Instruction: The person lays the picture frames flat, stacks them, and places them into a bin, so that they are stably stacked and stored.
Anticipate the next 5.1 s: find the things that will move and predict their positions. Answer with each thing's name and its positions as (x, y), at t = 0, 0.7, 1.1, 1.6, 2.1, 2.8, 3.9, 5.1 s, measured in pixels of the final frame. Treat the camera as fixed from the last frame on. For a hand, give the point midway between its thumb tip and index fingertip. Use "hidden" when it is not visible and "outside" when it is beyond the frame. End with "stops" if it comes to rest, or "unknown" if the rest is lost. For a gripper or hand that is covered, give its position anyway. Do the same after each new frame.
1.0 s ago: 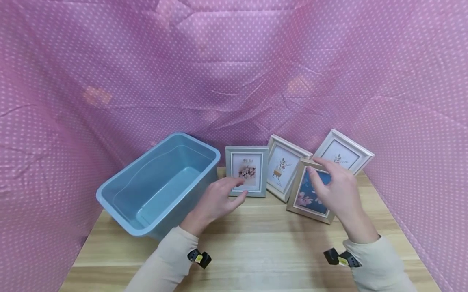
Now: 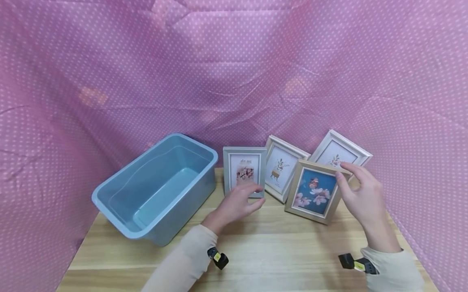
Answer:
tan picture frame with blue floral print: (314, 192) (314, 192) (314, 192) (314, 192) (315, 192) (317, 194) (319, 197) (305, 197)
left hand: (262, 195) (273, 195) (277, 197) (285, 200) (286, 200) (287, 201) (286, 204) (273, 207)
right hand: (335, 168) (344, 171) (345, 173) (345, 173) (345, 173) (347, 175) (350, 177) (338, 173)

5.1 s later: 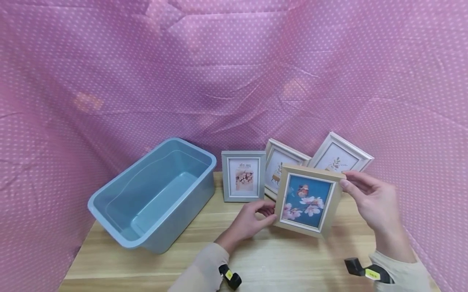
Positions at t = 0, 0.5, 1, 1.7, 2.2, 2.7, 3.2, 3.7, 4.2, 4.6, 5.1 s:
tan picture frame with blue floral print: (306, 202) (296, 200) (285, 199) (272, 202) (268, 204) (264, 206) stops
left hand: (273, 212) (264, 210) (254, 207) (248, 203) (247, 204) (246, 206) (245, 210) (243, 212) (241, 220) (239, 229) (235, 229)
right hand: (339, 177) (327, 175) (314, 173) (301, 175) (296, 177) (290, 179) stops

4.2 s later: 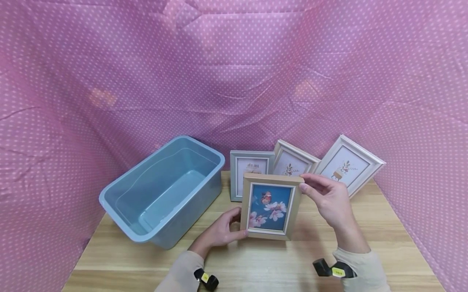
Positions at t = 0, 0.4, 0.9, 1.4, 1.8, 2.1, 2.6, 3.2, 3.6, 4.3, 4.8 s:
tan picture frame with blue floral print: (269, 208) (270, 207) (269, 207) (267, 208) (265, 210) (264, 210) (263, 211) (262, 212) (261, 213) (261, 217) (261, 221)
left hand: (248, 219) (245, 229) (242, 228) (236, 224) (231, 223) (230, 221) (225, 219) (221, 217) (220, 216) (219, 213) (220, 210)
right hand: (296, 180) (297, 181) (297, 181) (297, 185) (299, 190) (299, 194) (299, 200) (300, 208) (299, 214) (298, 223) (298, 233)

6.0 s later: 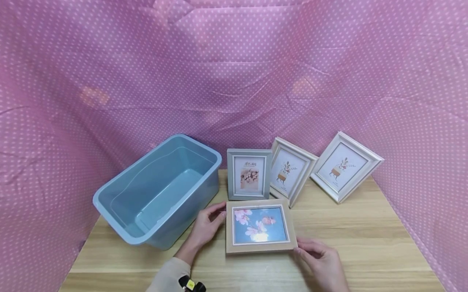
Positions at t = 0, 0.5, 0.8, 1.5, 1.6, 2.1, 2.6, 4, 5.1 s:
left hand: (223, 207) (223, 208) (222, 210) (223, 211) (223, 211) (222, 208) (220, 202) (223, 193) (225, 189)
right hand: (291, 247) (287, 249) (286, 250) (285, 249) (285, 249) (287, 241) (287, 221) (280, 181) (273, 158)

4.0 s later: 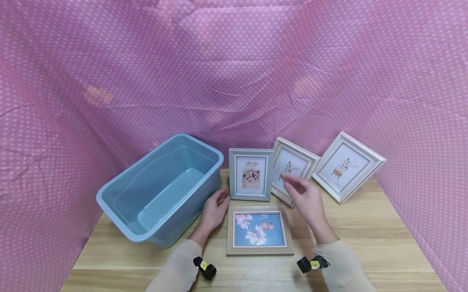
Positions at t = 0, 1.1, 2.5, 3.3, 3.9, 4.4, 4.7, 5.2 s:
gray picture frame with pink bouquet print: (251, 174) (251, 174) (252, 175) (255, 176) (257, 178) (257, 181) stops
left hand: (224, 192) (227, 188) (227, 188) (229, 189) (231, 192) stops
right hand: (281, 180) (274, 158) (272, 152) (275, 153) (278, 155) stops

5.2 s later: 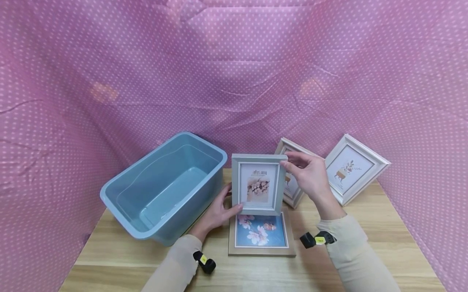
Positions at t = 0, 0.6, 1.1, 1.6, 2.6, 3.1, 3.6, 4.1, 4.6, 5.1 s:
gray picture frame with pink bouquet print: (258, 185) (260, 184) (260, 184) (260, 185) (260, 185) (260, 189) (259, 191) (259, 196) (258, 198) (259, 202)
left hand: (236, 192) (236, 202) (233, 207) (229, 207) (225, 204) (223, 203) (220, 201) (218, 200) stops
right hand: (280, 158) (283, 157) (283, 158) (285, 160) (292, 166) (293, 171) (295, 178) (296, 188) (295, 200) (294, 210)

